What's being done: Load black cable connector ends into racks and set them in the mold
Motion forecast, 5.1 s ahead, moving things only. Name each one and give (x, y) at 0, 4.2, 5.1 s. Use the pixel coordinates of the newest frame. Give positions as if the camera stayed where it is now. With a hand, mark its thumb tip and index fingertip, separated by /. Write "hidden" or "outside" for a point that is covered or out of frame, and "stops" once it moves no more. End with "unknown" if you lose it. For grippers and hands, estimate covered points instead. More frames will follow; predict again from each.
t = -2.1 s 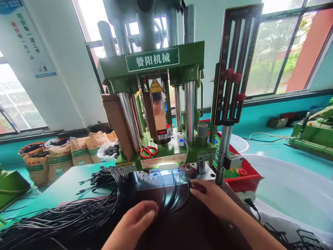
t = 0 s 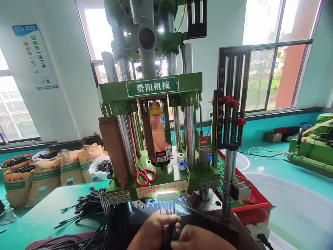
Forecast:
left hand: (178, 218)/(178, 217) (176, 226)/(175, 220) (176, 226)/(174, 219)
right hand: (172, 234)/outside (178, 224)/(186, 239) (178, 223)/(185, 239)

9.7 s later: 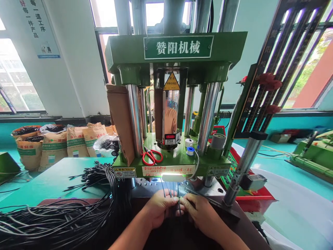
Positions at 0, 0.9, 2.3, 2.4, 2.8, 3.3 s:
right hand: (183, 199)/(187, 212) (182, 198)/(186, 212) (182, 198)/(187, 211) (182, 199)/(187, 212) (182, 198)/(187, 212) (183, 194)/(185, 204)

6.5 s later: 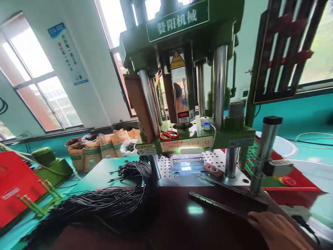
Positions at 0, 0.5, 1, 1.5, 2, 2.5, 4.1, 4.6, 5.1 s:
bunch of black cables: hidden hidden (211, 224) (196, 182) (195, 179) stops

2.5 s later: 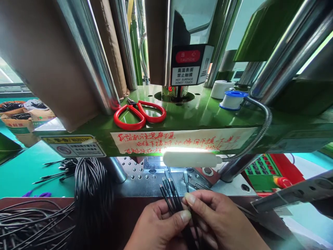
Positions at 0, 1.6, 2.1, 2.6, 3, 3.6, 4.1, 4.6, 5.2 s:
right hand: (185, 196)/(183, 208) (186, 194)/(188, 211) (189, 191)/(193, 213) (191, 188)/(186, 200) (189, 192)/(185, 204) (189, 195)/(182, 203) (188, 194)/(182, 206) (181, 202)/(180, 209) (182, 201)/(178, 209)

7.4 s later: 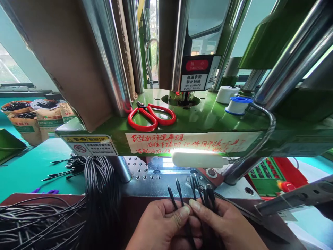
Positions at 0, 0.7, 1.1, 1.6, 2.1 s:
bunch of black cables: (195, 205) (195, 209) (195, 209) (198, 217) hidden
left hand: (194, 207)/(198, 213) (202, 223)/(201, 237) (203, 222)/(201, 236) outside/(223, 231) unknown
right hand: (192, 202)/(188, 209) (186, 205)/(186, 215) (188, 206)/(188, 219) (189, 214)/(188, 213) unknown

